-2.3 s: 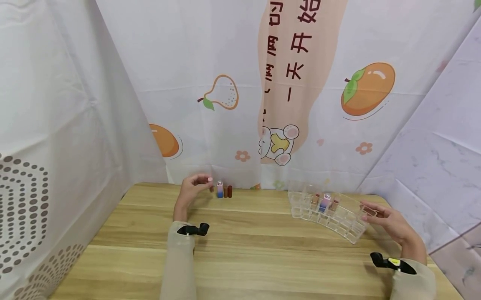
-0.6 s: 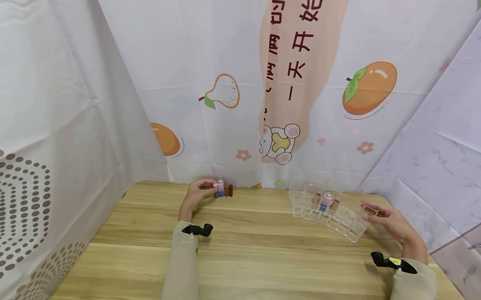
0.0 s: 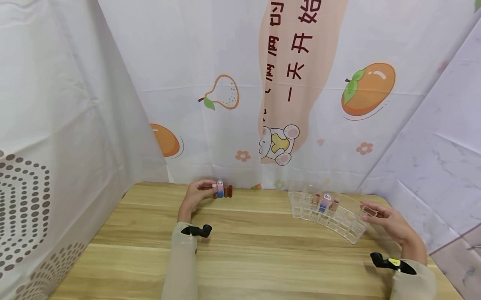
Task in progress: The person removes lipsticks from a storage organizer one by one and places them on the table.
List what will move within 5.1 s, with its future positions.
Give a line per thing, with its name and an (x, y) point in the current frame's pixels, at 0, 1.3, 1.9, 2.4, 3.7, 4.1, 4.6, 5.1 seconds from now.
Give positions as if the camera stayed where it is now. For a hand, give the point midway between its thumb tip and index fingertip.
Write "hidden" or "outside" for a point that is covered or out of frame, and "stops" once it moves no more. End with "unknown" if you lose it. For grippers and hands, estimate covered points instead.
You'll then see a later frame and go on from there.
left hand: (213, 188) (212, 188) (209, 181) (204, 171) (273, 153) (286, 155) (299, 170) (306, 184)

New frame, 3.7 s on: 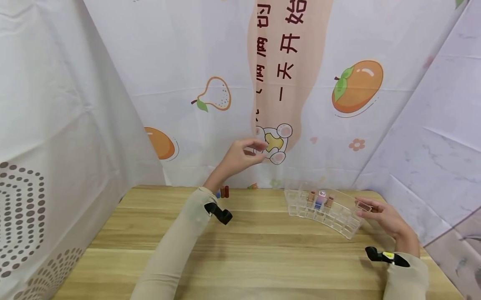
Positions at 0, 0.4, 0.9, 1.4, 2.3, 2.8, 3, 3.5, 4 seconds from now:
left hand: (266, 152) (278, 154) (293, 168) (300, 181) (309, 189) (311, 191) stops

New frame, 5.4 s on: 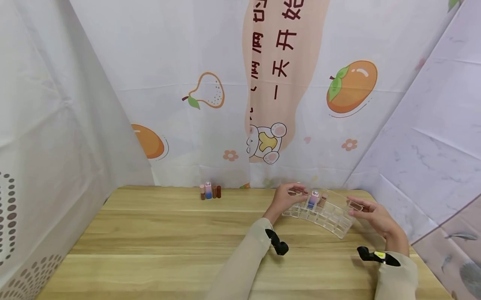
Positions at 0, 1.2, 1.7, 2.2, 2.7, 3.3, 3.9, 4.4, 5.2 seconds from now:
tan lipstick with brown top: (304, 198) (304, 198) (303, 197) (303, 196) (303, 195) (296, 197) (285, 194) (271, 193) (246, 189)
left hand: (306, 194) (306, 194) (306, 193) (305, 191) (305, 190) (299, 190) (287, 188) (273, 187) (247, 184)

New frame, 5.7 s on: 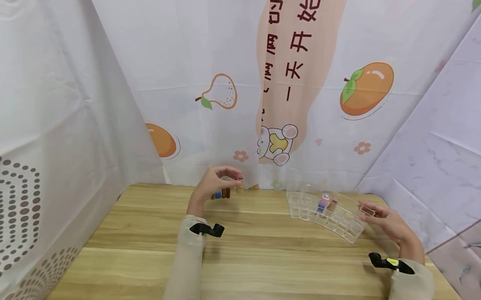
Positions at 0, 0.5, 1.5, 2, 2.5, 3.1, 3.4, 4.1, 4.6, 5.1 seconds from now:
tan lipstick with brown top: (240, 185) (230, 185) (207, 183) (204, 186) (205, 188) (205, 190) stops
left hand: (239, 180) (228, 179) (204, 178) (201, 180) (201, 183) (201, 185) stops

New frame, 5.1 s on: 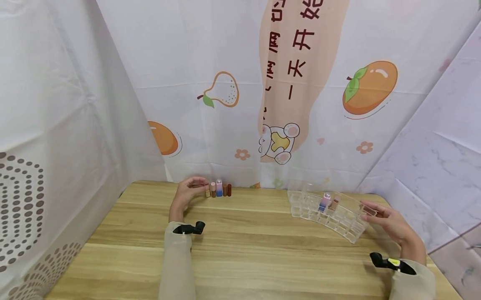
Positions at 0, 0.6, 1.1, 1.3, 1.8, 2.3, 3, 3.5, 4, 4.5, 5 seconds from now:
left hand: (203, 185) (203, 186) (203, 186) (203, 185) (203, 185) (203, 185) (203, 183) (199, 177) (202, 171) (227, 161) (264, 157)

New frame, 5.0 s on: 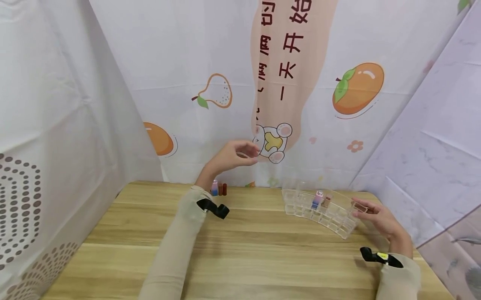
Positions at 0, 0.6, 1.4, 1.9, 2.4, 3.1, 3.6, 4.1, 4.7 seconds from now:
left hand: (257, 156) (287, 166) (310, 183) (315, 186) (317, 192) (320, 195) stops

